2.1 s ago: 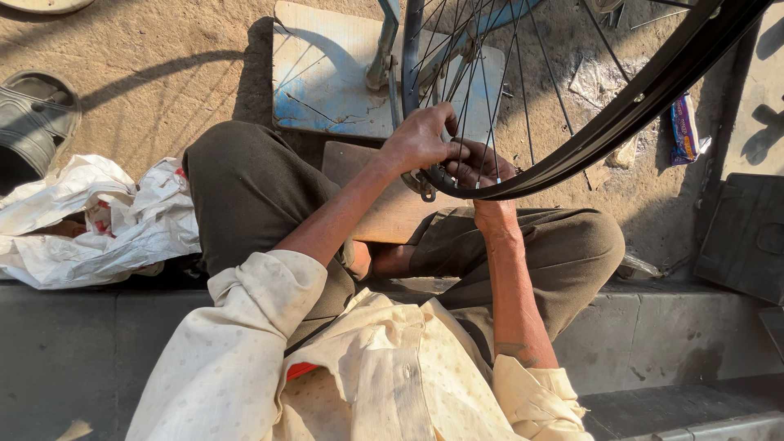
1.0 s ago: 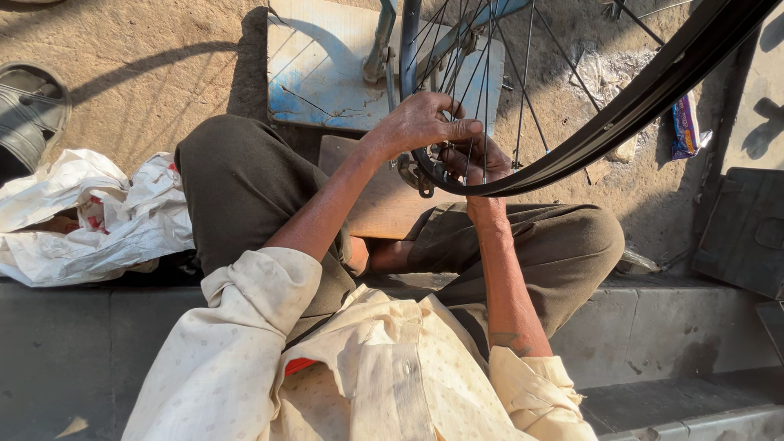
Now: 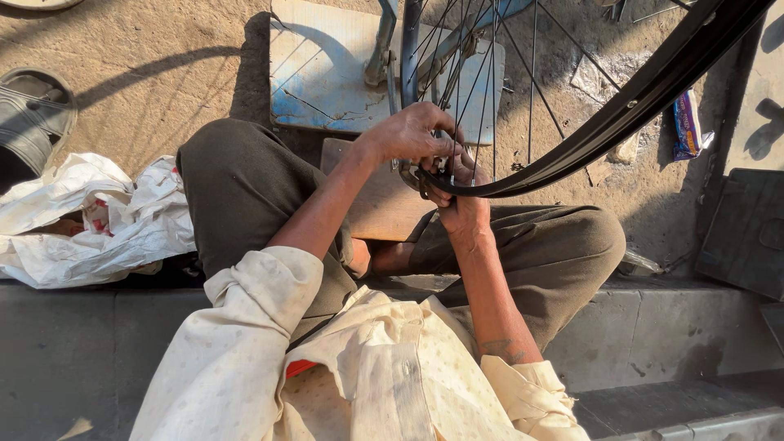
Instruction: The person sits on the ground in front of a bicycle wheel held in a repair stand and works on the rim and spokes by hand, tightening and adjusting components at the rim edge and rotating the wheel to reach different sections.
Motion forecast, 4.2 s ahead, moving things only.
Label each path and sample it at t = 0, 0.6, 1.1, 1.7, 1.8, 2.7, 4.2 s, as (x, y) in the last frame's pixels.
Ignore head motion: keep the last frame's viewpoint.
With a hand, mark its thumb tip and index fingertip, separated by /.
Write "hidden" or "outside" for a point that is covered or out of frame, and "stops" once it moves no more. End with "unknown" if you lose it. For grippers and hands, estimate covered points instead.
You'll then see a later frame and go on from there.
small round metal spoke wrench: (442, 162) (445, 159) (444, 160) (443, 166) (441, 164) (446, 151) (435, 143)
left hand: (457, 151)/(460, 148) (458, 142)/(447, 150) (442, 160)/(467, 141) (450, 162)/(448, 151) (453, 163)/(445, 151) (446, 163)/(453, 148) (457, 131)/(442, 90)
right hand: (461, 150)/(443, 147) (467, 158)/(455, 148) (475, 165)/(454, 156) (461, 169)/(446, 150) (459, 168)/(447, 149) (456, 165)/(456, 144) (436, 146)/(441, 131)

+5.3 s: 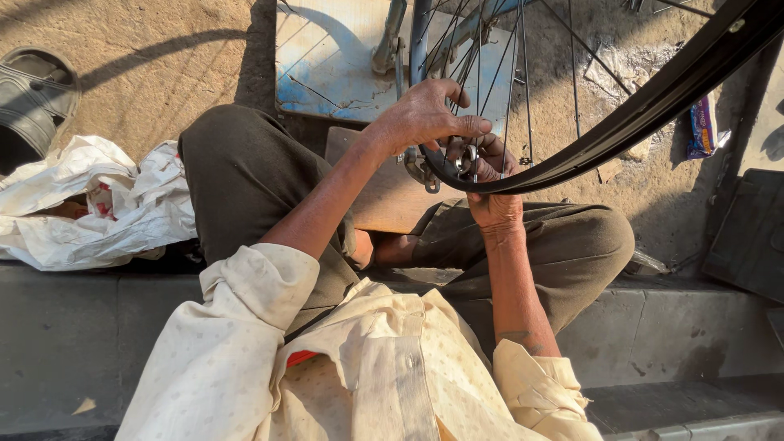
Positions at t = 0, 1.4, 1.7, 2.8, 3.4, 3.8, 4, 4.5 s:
black spoked bicycle wheel: (567, 67) (570, 74) (568, 72) (573, 64) (575, 59) (577, 57) stops
small round metal spoke wrench: (469, 153) (463, 210) (462, 207) stops
left hand: (485, 128)/(462, 104) (450, 88)/(446, 41) (457, 109)/(446, 73) (441, 58)/(432, 64) (451, 58)/(440, 68) (457, 57)/(444, 70) (459, 58)/(446, 71) (464, 58)/(448, 71)
right hand: (478, 158)/(472, 138) (465, 213)/(469, 203) (461, 209)/(465, 198) (460, 207)/(463, 198) (461, 206)/(465, 198) stops

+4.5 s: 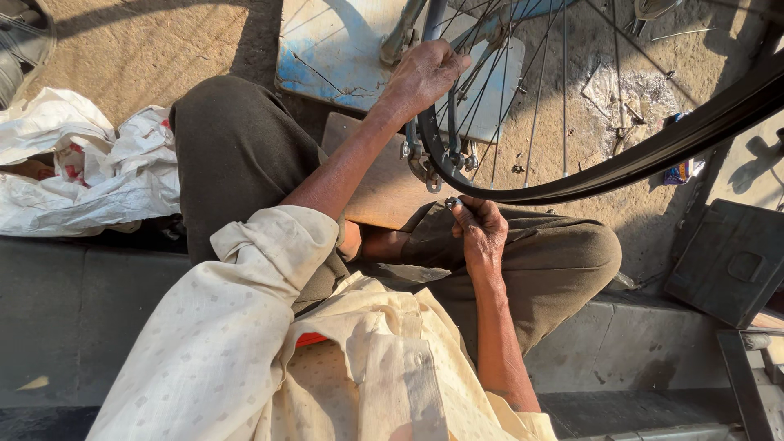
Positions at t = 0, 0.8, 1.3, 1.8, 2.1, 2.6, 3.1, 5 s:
black spoked bicycle wheel: (583, 70) (582, 70) (579, 77) (574, 95) (573, 101) (573, 99) (576, 99) hidden
small round metal spoke wrench: (453, 203) (483, 208) (678, 245) hidden hidden hidden hidden hidden
left hand: (471, 59)/(453, 70) (398, 110)/(391, 120) (407, 111)/(410, 140) (396, 129)/(398, 122) (393, 133)/(397, 124) (393, 130)/(400, 124) (395, 130)/(402, 126) (402, 129)/(402, 121)
right hand: (456, 205)/(458, 200) (489, 210)/(491, 204) (740, 195)/(685, 204) (424, 236)/(422, 218) (419, 238)/(417, 226) stops

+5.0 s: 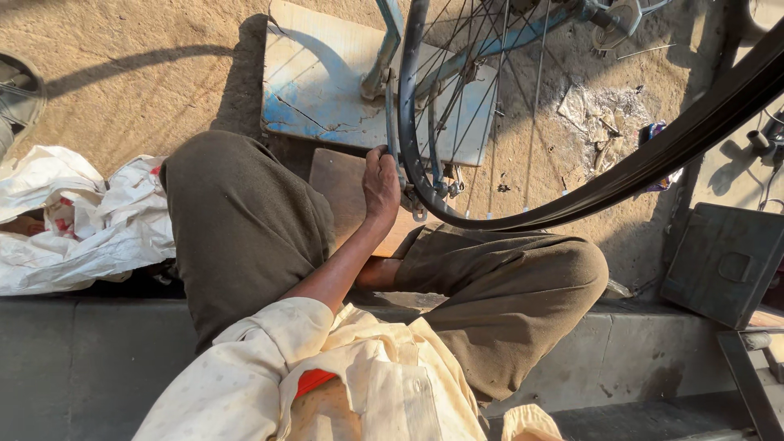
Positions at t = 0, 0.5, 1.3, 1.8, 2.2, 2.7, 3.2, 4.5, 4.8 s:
left hand: (389, 157)/(388, 149) (386, 155)/(392, 150) (387, 154)/(394, 149) (389, 156)/(395, 152) (390, 156)/(394, 153) (390, 154)/(394, 152) (390, 154)/(395, 153) (389, 154)/(383, 147) (389, 153)/(368, 135)

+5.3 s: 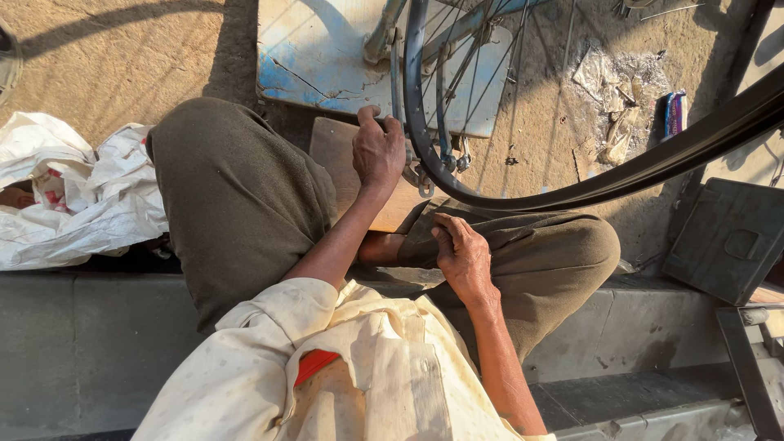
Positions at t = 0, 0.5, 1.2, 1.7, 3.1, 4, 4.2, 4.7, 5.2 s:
small round metal spoke wrench: hidden hidden hidden hidden hidden hidden (477, 258) (477, 203) (474, 144)
left hand: (389, 118)/(376, 113) (392, 123)/(391, 131) (393, 124)/(393, 131) (392, 123)/(397, 134) (393, 122)/(401, 140) (388, 75)/(380, 78) (451, 72)/(430, 64) (461, 115)/(442, 87) (476, 119)/(454, 103)
right hand: (435, 230)/(437, 216) (445, 224)/(447, 210) (500, 211)/(520, 188) (684, 193)/(694, 149) (658, 192)/(677, 155) (576, 202)/(552, 202) (474, 219)/(470, 218) (490, 205)/(498, 185) (488, 155)/(496, 133)

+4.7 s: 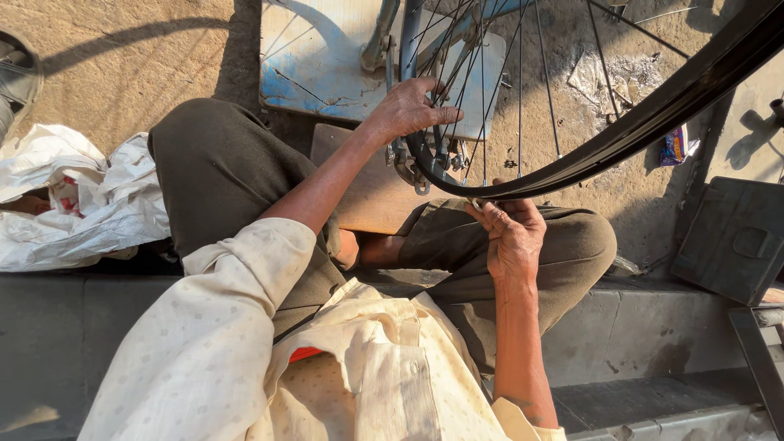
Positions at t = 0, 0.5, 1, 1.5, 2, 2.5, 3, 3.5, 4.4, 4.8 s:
small round metal spoke wrench: (477, 205) (471, 145) (460, 136) (448, 146) (447, 156) (449, 168) (450, 158) (447, 151) (464, 151) (472, 170)
left hand: (459, 119)/(440, 94) (472, 122)/(451, 109) (473, 109)/(450, 102) (453, 115)/(441, 127) (457, 150)/(450, 141) (459, 145)/(450, 140) (456, 160)/(454, 150) (465, 109)/(436, 85) (490, 130)/(463, 118) (467, 119)/(444, 84)
right hand: (489, 205)/(496, 186) (485, 155)/(491, 134) (471, 147)/(481, 123) (460, 156)/(464, 142) (454, 159)/(463, 140) (462, 158)/(450, 145) (462, 168)/(458, 146) (453, 151)/(457, 136) (472, 149)/(476, 139) (478, 159)/(485, 147)

